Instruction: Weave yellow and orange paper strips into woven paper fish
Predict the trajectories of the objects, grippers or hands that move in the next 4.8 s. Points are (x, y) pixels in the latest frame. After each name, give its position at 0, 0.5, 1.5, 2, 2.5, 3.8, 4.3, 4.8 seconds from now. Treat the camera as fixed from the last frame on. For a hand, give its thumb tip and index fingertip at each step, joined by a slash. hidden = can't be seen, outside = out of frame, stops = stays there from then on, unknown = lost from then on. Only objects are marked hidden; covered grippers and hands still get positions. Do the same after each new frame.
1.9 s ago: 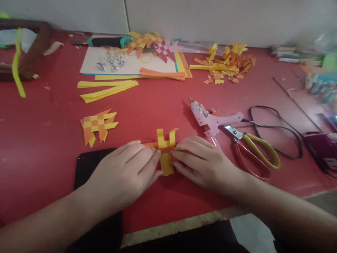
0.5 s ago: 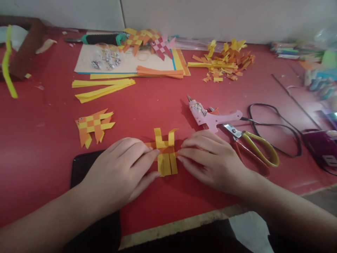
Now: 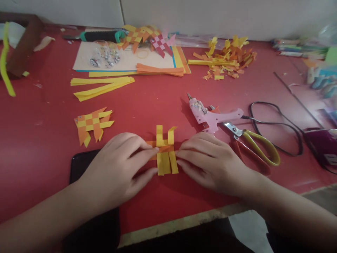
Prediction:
left hand: (153, 163)/(157, 152) (147, 151)/(154, 147) (147, 152)/(146, 141) (162, 176)/(156, 161) (163, 179)/(157, 159) (165, 196)/(161, 161) (166, 195)/(161, 161) (162, 198)/(161, 161)
right hand: (182, 159)/(176, 158) (174, 165)/(163, 156) (175, 161)/(164, 156) (171, 162)/(166, 156) (174, 165)/(165, 161) (189, 167)/(170, 151) (189, 166)/(168, 144) (203, 151)/(185, 138)

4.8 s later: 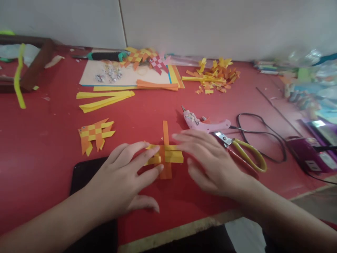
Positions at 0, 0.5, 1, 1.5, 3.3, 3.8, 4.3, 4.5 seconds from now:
pink hot glue gun: (201, 125) (201, 126) (199, 132) (196, 141) (204, 118) (198, 119) stops
right hand: (196, 158)/(180, 146) (213, 129)/(201, 120) unknown

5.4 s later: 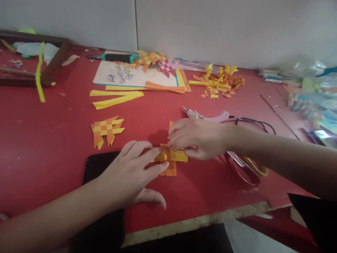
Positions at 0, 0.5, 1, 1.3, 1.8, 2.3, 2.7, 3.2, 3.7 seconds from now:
pink hot glue gun: (204, 118) (204, 118) (204, 118) (204, 118) (204, 118) (203, 124) (213, 163) (207, 166) (206, 166)
left hand: (167, 206)/(166, 164) (166, 211)/(166, 163) (164, 210)/(166, 164) (164, 215)/(166, 165) (165, 216)/(166, 165) (164, 209)/(166, 165) (167, 214)/(166, 164) stops
right hand: (181, 148)/(179, 157) (188, 162)/(179, 162) (190, 159)/(176, 157) (190, 157)/(175, 154) (197, 149)/(185, 142) (217, 122)/(205, 120) (209, 158)/(204, 152) (204, 159)/(203, 159) (205, 160)/(202, 159)

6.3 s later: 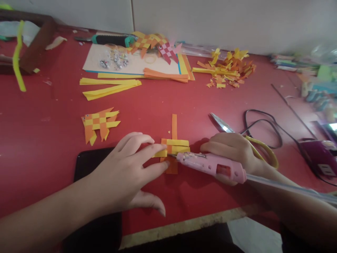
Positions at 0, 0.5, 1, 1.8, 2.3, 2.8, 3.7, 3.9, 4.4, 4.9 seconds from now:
pink hot glue gun: (212, 166) (214, 165) (213, 164) (214, 160) (202, 149) (218, 110) (214, 112) stops
left hand: (168, 213)/(167, 164) (167, 213)/(167, 163) (168, 214)/(167, 164) (168, 215)/(167, 164) (163, 213)/(167, 163) (163, 211)/(166, 163) (164, 206)/(163, 163) (164, 206)/(164, 162) (164, 211)/(167, 163) (167, 216)/(165, 166)
right hand: (208, 159)/(206, 158) (209, 158)/(208, 158) (211, 158)/(212, 159) (209, 157)/(213, 158) (205, 151)/(223, 148) (238, 111)/(224, 110) (171, 159)/(170, 158) (170, 159)/(171, 158) (183, 155)/(175, 159) (188, 158)/(183, 162)

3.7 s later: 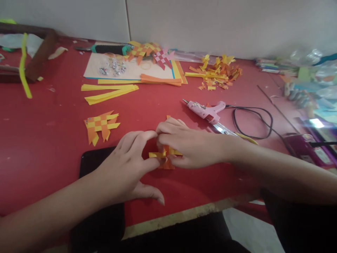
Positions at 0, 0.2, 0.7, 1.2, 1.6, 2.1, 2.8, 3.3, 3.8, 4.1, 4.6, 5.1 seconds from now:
yellow and orange paper weave with a long orange strip: (167, 152) (167, 152) (167, 149) (167, 147) (167, 147) (167, 147) (167, 148) (167, 148) (169, 148) (168, 151) (176, 133) (170, 136)
left hand: (163, 198)/(161, 160) (163, 199)/(162, 159) (163, 202)/(164, 160) (166, 206)/(163, 162) (166, 206)/(162, 163) (165, 206)/(163, 161) (165, 206)/(164, 159) (166, 206)/(166, 159) (167, 196)/(161, 164) (166, 159)/(154, 144) (177, 128)/(165, 130) (171, 131)/(160, 120)
right hand: (168, 155)/(167, 155) (167, 156)/(168, 155) (179, 151)/(171, 155) (183, 153)/(178, 158) (182, 154)/(179, 157) (179, 157)/(170, 157) (182, 157)/(168, 154) (185, 163)/(169, 155) (183, 147)/(176, 144) (175, 141)/(179, 143) (185, 130)/(191, 132) (178, 140)/(187, 132)

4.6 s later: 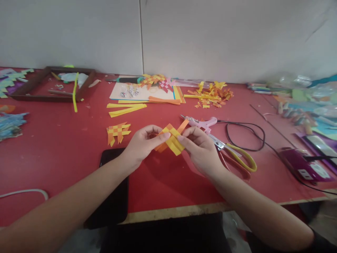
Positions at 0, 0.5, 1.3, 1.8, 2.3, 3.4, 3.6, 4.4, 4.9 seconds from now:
yellow and orange paper weave with a long orange strip: (172, 138) (168, 141) (164, 138) (167, 140) (168, 142) (169, 150) (169, 144) (170, 146) (170, 149)
left hand: (171, 133)/(164, 136) (168, 136)/(161, 129) (162, 136)/(156, 128) (168, 138)/(160, 128) (169, 143)/(163, 135) (177, 154)/(172, 145) (173, 144)/(167, 136) (176, 148)/(174, 142) (171, 146)/(169, 144)
right hand: (177, 136)/(184, 139) (173, 144)/(181, 139) (176, 147)/(174, 147) (177, 145)/(173, 143) (176, 147)/(171, 149) (175, 148)/(176, 147) (181, 141)/(186, 134) (174, 145)/(175, 143) (174, 145)/(175, 146)

